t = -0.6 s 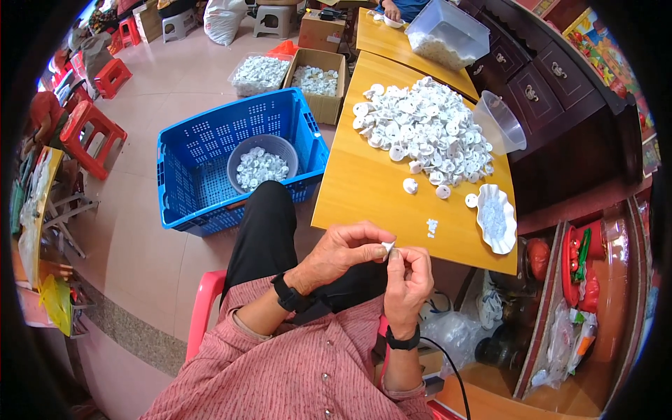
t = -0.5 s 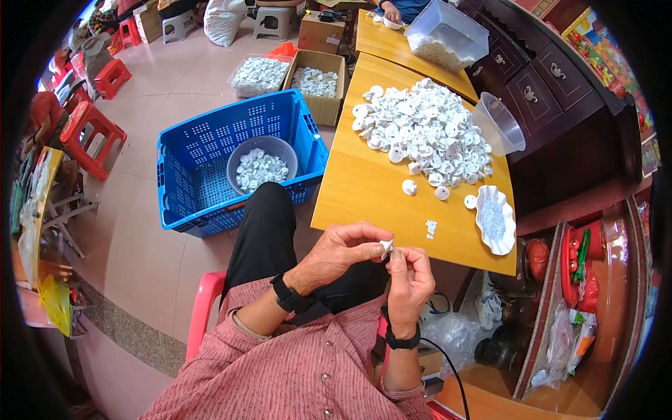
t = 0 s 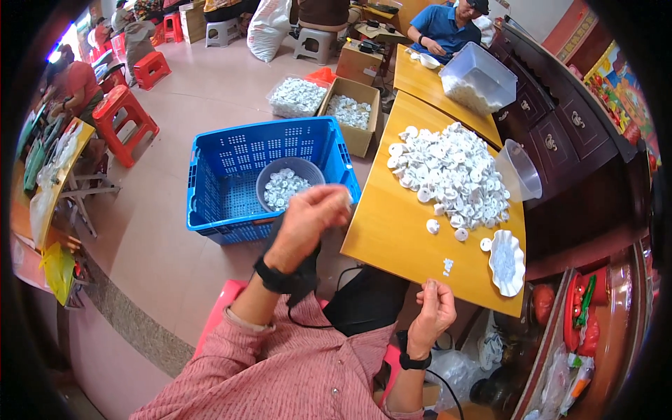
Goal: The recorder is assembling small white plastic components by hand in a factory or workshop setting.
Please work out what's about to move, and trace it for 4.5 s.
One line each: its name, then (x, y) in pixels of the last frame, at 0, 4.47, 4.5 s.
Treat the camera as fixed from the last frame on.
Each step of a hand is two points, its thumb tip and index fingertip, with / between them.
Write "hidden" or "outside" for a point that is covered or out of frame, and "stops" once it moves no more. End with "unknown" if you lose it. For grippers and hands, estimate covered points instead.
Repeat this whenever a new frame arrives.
left hand: (341, 193)/(348, 192) (341, 212)/(360, 221) (336, 210)/(355, 217)
right hand: (431, 283)/(426, 283) (455, 258)/(456, 249) (466, 258)/(468, 250)

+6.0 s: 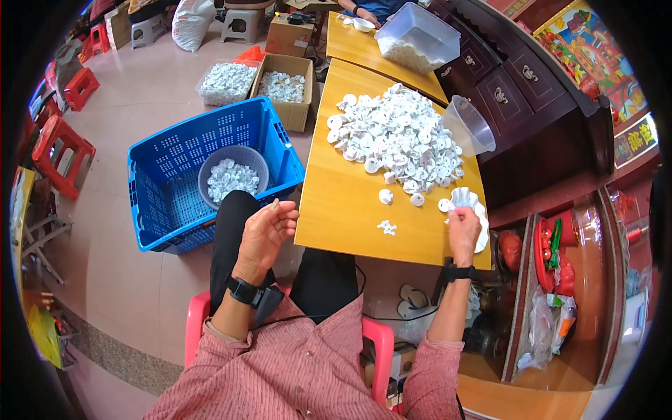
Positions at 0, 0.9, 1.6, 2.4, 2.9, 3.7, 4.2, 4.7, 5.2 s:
white round plastic cap: (445, 205) (445, 205) (445, 205) (444, 208) (381, 228) (319, 240) (316, 237) (316, 231) (324, 236)
left hand: (274, 201)/(292, 205) (272, 201)/(290, 205) (273, 202)/(291, 206) (284, 211)/(300, 210) (339, 246)/(346, 235) (324, 235)/(333, 227) (318, 232)/(327, 224) (318, 232)/(327, 216) (325, 242)/(333, 216)
right hand: (450, 212)/(453, 212) (410, 229)/(408, 224) (408, 233)/(409, 232) (449, 211)/(449, 205) (394, 229)/(393, 223) (372, 248)/(374, 244) (384, 240)/(382, 230) (372, 249)/(373, 230) (369, 258)/(369, 251)

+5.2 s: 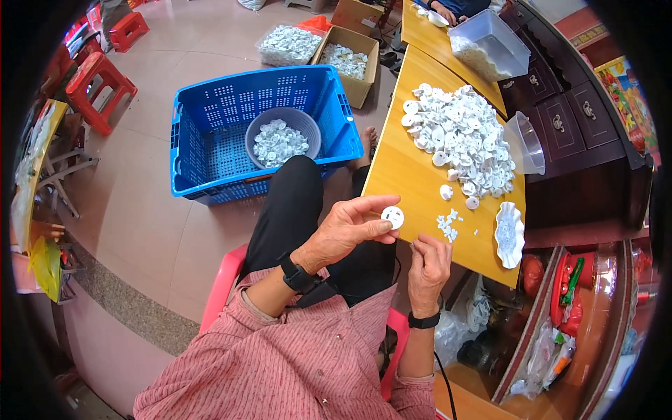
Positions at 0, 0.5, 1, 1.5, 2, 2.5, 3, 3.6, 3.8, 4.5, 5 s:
white round plastic cap: (393, 217) (395, 222) (397, 224) (398, 227) (394, 227) (392, 224) (391, 223) (392, 222) (368, 187) hidden hidden
left hand: (387, 223)/(397, 199) (389, 228)/(399, 205) (390, 232)/(400, 211) (393, 238)/(402, 216) (394, 242)/(403, 220) (390, 235)/(399, 215) (390, 232)/(398, 214) (389, 230)/(399, 215) (365, 188)/(371, 180) (440, 236)/(451, 247) (488, 418)/(511, 395)
right hand: (417, 248)/(419, 241) (415, 242)/(416, 232) (408, 236)/(423, 218) (406, 237)/(418, 218) (401, 237)/(410, 221) (403, 234)/(415, 218) (401, 233)/(414, 219) (402, 232)/(415, 220) (407, 235)/(419, 225) (407, 250)/(413, 243) (402, 250)/(407, 245)

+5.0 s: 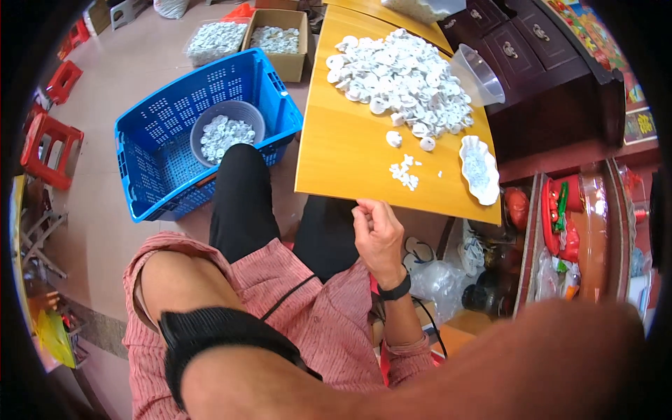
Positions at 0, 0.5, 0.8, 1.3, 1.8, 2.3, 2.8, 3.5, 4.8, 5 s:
white round plastic cap: (394, 139) (394, 139) (394, 139) (394, 139) (394, 139) hidden hidden (359, 184) (364, 197) (364, 199)
left hand: outside/(478, 397) outside unknown
right hand: (359, 212)/(363, 206) (354, 213)/(359, 205) (351, 211)/(354, 205) (370, 207)/(374, 202) (403, 191)/(405, 186) (414, 189)/(416, 177) (398, 194)/(401, 185) (371, 202)/(382, 186) (379, 206)/(382, 205) (379, 206)/(384, 206)

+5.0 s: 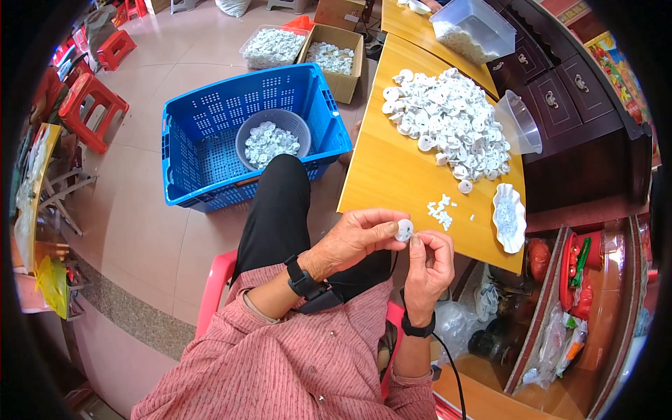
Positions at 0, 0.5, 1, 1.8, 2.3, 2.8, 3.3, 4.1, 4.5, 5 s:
white round plastic cap: (403, 230) (401, 233) (400, 236) (396, 241) (395, 241) (395, 240) (394, 240) hidden hidden hidden
left hand: (391, 224)/(405, 218) (390, 225)/(404, 221) (394, 228)/(406, 226) (394, 229)/(403, 229) (393, 228)/(403, 230) (391, 223)/(401, 229) (392, 225)/(401, 231) (298, 110)/(300, 113) (383, 172)/(379, 168) (400, 171)/(395, 163)
right hand: (414, 239)/(419, 240) (409, 237)/(414, 240) (408, 239)/(414, 241) (402, 241)/(408, 243) (403, 240)/(407, 242) (405, 238)/(410, 241) (402, 238)/(408, 241) (430, 227)/(434, 227) (424, 223)/(427, 213) (414, 231)/(419, 221)

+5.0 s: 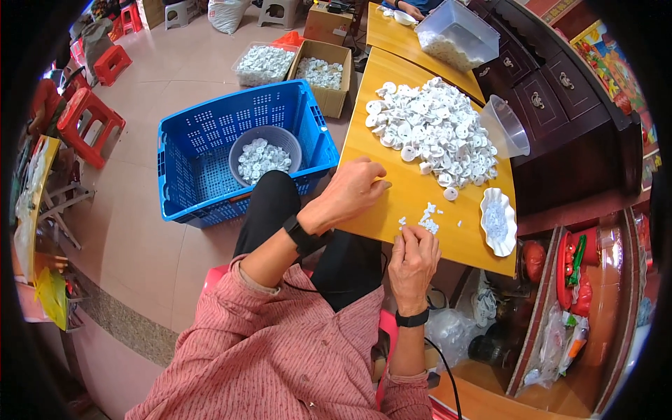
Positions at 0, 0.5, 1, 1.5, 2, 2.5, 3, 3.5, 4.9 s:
white round plastic cap: (408, 153) (403, 168) (398, 185) (391, 205) (382, 217) (385, 226) (392, 239) stops
left hand: (385, 182)/(380, 174) (404, 161)/(412, 154) (402, 168)/(402, 165) (393, 208)/(391, 201) (377, 218)/(385, 203) (377, 229)/(388, 213) (382, 242)/(394, 228) (384, 251)/(396, 234) (382, 247)/(391, 234)
right hand: (402, 240)/(406, 229) (409, 246)/(414, 233) (405, 250)/(409, 239) (408, 248)/(413, 243) (409, 249)/(412, 244) (412, 248)/(416, 248) (399, 251)/(405, 251) (396, 254)/(401, 253) (393, 253)/(397, 252)

